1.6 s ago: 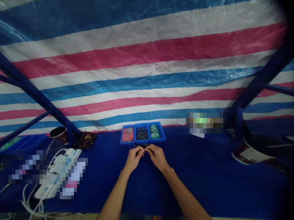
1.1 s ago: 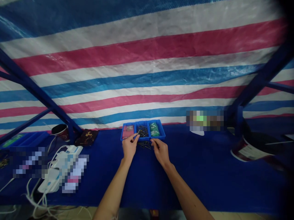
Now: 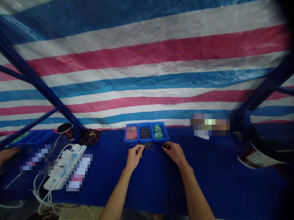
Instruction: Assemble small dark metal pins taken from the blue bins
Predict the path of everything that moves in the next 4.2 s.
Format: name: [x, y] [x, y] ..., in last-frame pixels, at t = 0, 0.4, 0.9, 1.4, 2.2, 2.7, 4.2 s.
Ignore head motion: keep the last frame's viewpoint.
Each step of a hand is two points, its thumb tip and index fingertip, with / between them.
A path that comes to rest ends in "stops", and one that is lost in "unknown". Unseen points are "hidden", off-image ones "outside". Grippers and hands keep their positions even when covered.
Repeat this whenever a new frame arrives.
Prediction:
small dark metal pin: hidden [163, 145] [157, 146] [148, 150] stops
left hand: [143, 147]/[145, 148] [144, 147]/[146, 148] [144, 147]/[146, 147] [147, 151]/[148, 154] [146, 150]/[146, 157] [146, 151]/[146, 158] [146, 150]/[146, 155]
right hand: [163, 147]/[163, 147] [164, 145]/[163, 144] [159, 146]/[157, 146] [150, 149]/[146, 149] [149, 150]/[145, 153] [147, 149]/[147, 155] [149, 149]/[147, 153]

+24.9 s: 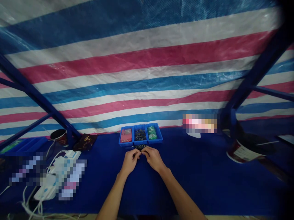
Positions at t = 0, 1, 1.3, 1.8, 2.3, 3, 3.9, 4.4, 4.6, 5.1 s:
small dark metal pin: [141, 152] [144, 147] [148, 137] hidden hidden hidden hidden hidden hidden hidden
left hand: [141, 152]/[141, 157] [138, 150]/[139, 152] [131, 146]/[132, 148] [134, 147]/[136, 149] [135, 148]/[137, 150] [142, 153]/[143, 150] [140, 151]/[141, 154] stops
right hand: [144, 151]/[141, 154] [147, 146]/[146, 152] [148, 138]/[147, 137] [148, 148]/[147, 149] [146, 150]/[146, 151] [143, 149]/[144, 151] [142, 152]/[141, 154] [142, 152]/[141, 154] [142, 152]/[140, 151] [142, 151]/[139, 151]

